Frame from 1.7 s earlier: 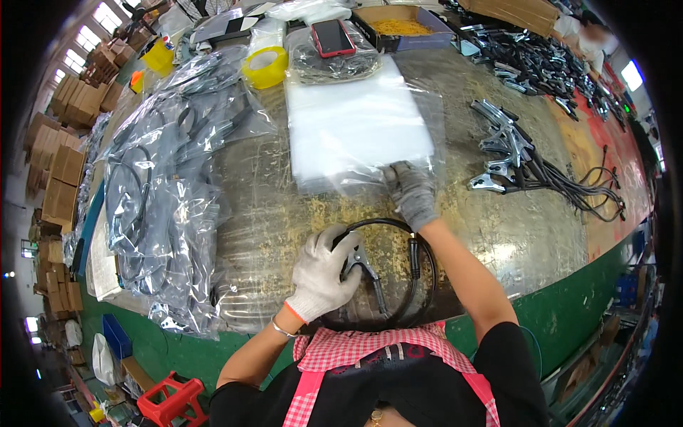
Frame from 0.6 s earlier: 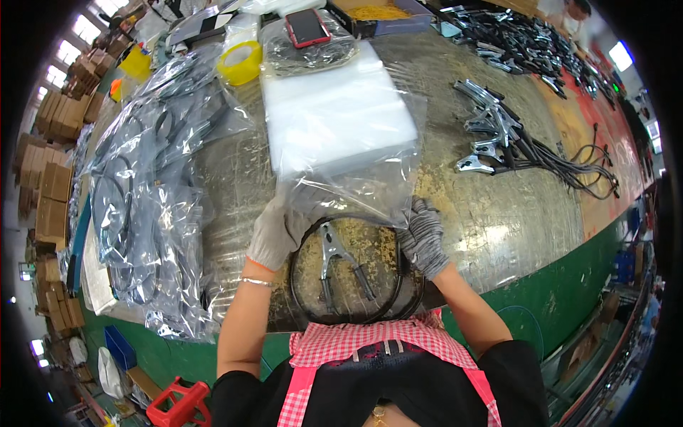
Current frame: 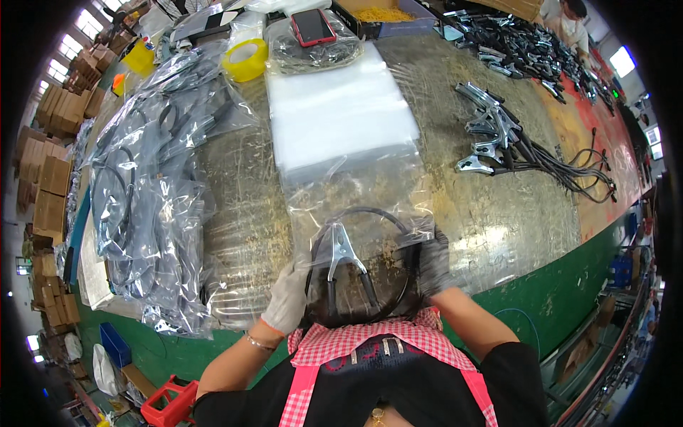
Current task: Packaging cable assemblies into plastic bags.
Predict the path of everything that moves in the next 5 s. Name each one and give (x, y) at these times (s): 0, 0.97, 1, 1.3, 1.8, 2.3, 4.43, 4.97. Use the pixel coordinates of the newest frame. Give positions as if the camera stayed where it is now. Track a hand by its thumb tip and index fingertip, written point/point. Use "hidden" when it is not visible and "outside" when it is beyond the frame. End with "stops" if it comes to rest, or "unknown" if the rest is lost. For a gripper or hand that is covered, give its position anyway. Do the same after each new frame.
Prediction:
black cable with metal clamp: (361, 267) (260, 244) (230, 239) (86, 138) hidden hidden hidden (110, 177)
clear plastic bag: (357, 203) (266, 214) (237, 210) (89, 127) hidden hidden hidden (119, 173)
black cable with metal clamp: hidden hidden hidden hidden (547, 166) (558, 149) (348, 248) (343, 253)
left hand: (313, 272)/(317, 249) (153, 190)/(146, 164) (132, 174)/(124, 150) (96, 209)/(92, 204) (181, 169)/(174, 162) (216, 205)/(215, 196) (351, 293)/(347, 278) (369, 249)/(350, 216)
right hand: (421, 220)/(407, 226) (449, 182)/(426, 173) (435, 181)/(416, 170) (499, 192)/(499, 186) (535, 147)/(541, 148) (540, 134)/(539, 128) (385, 188)/(380, 181) (361, 189)/(348, 169)

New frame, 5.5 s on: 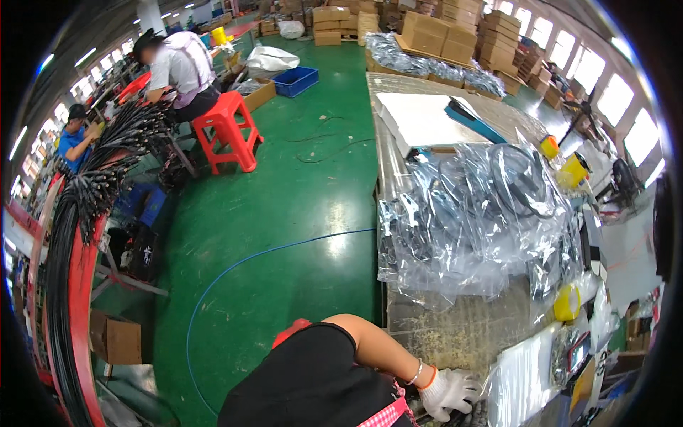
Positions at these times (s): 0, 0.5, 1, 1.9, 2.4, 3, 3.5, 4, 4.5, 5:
black cable with metal clamp: (470, 414) (444, 410) (449, 409) (434, 407) (437, 416) (443, 419) (435, 421) (433, 414) (450, 406) (543, 408)
clear plastic bag: hidden (502, 388) (510, 395) (494, 368) (489, 396) (476, 402) (474, 398) (474, 394) (457, 398) (536, 395)
left hand: (446, 420)/(466, 409) (454, 412)/(477, 397) (488, 379)/(513, 364) (461, 366)/(467, 360) (465, 374)/(464, 377) (458, 380)/(451, 385) (448, 377)/(441, 383) (446, 372)/(436, 381) (429, 369)/(422, 364) (563, 317)/(577, 313)
right hand: (467, 413)/(480, 401) (472, 405)/(482, 401) (482, 396)/(487, 397) (467, 417)/(460, 410) outside/(456, 423) outside outside outside outside unknown

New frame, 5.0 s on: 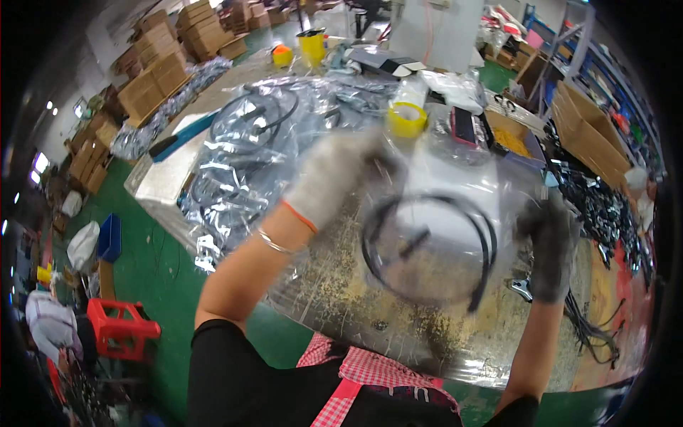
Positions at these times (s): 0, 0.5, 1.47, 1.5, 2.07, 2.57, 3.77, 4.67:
black cable with metal clamp: (429, 251) (248, 126) hidden hidden hidden hidden hidden hidden
clear plastic bag: (438, 224) (258, 125) hidden hidden hidden hidden hidden hidden
black cable with metal clamp: hidden hidden (578, 299) (562, 299) (511, 240) (527, 261) (428, 300) (431, 298)
clear plastic bag: hidden hidden hidden hidden hidden hidden (450, 205) (444, 223)
left hand: (364, 155)/(374, 133) (242, 156)/(237, 152) (515, 243)/(520, 224) (522, 252)/(527, 228) (429, 204)/(426, 200) (472, 265)/(468, 267) (429, 303)/(436, 271) (403, 235)/(385, 215)
right hand: (562, 204)/(539, 197) (533, 293)/(539, 285) (555, 302)/(557, 292) (540, 303)/(541, 291) (510, 302)/(506, 293) (513, 241)/(484, 264) (436, 256)/(440, 238) (443, 259)/(447, 256)

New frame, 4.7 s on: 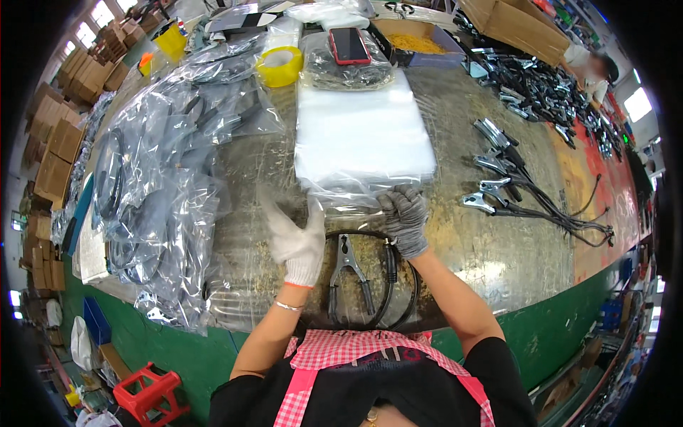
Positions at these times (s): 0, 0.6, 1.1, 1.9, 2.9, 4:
black cable with metal clamp: (365, 280) (365, 280) (359, 283) (352, 287) (368, 274) (373, 301)
clear plastic bag: (363, 160) (337, 182) (367, 203) (361, 189) (364, 224) (352, 229)
left hand: (313, 198)/(285, 182) (276, 216)/(284, 208) (319, 248)/(324, 239) (287, 190)/(305, 187) (317, 275)/(320, 272) (312, 281)/(325, 295)
right hand: (377, 201)/(381, 196) (394, 225)/(399, 208) (425, 230)/(404, 238) (408, 239)/(391, 259) (427, 251)/(400, 250) (424, 250)/(408, 253)

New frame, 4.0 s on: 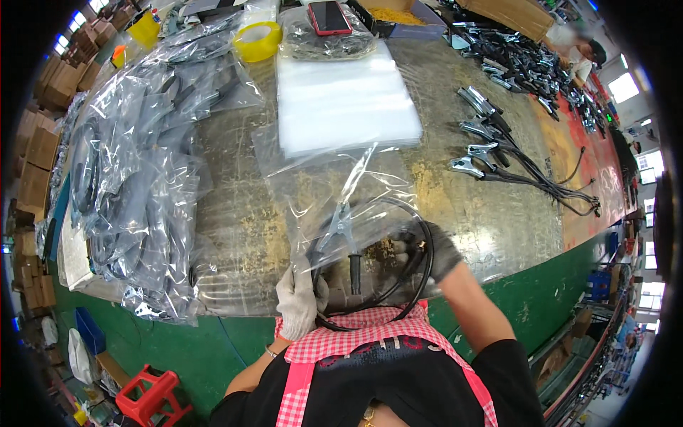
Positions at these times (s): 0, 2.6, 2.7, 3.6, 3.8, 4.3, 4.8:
black cable with metal clamp: hidden (481, 166) (464, 160) (366, 240) (362, 240) (364, 233) (359, 227)
left hand: (303, 255)/(317, 269) (457, 157)/(447, 137) (435, 153)/(417, 139) (357, 297)/(337, 284) (343, 304)/(338, 287) (362, 227)/(363, 212) (372, 210)/(362, 163)
right hand: (414, 217)/(399, 221) (482, 174)/(479, 166) (482, 176)/(479, 169) (380, 189)/(380, 170) (370, 197)/(376, 165) (374, 195)/(369, 180) (363, 153)/(355, 132)

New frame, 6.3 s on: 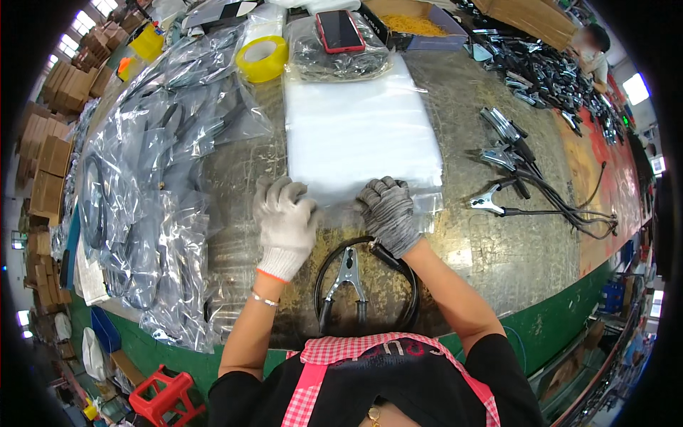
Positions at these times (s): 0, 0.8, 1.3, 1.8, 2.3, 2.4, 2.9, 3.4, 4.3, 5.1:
black cable with metal clamp: (366, 286) (366, 286) (366, 286) (365, 293) (370, 318) (414, 406) (69, 94) hidden hidden hidden
clear plastic bag: (365, 165) (359, 165) (345, 168) (359, 207) (362, 258) (380, 244) (81, 66) hidden hidden hidden
black cable with metal clamp: (542, 211) (542, 211) (542, 211) (542, 211) (542, 211) (541, 212) (536, 215) (451, 241) (497, 288) (269, 279)
left hand: (316, 210)/(311, 206) (324, 198)/(318, 200) (268, 206)/(293, 205) (309, 291)/(312, 270) (260, 272)/(264, 264) (195, 237)/(196, 203) unknown
right hand: (353, 211)/(363, 199) (365, 208)/(369, 190) (390, 230)/(395, 216) (416, 258)/(393, 264) (479, 261)/(462, 270) (547, 245)/(519, 253) (523, 218)/(526, 209) (420, 245)/(412, 230) (363, 276)/(374, 263) (338, 198)/(323, 204)

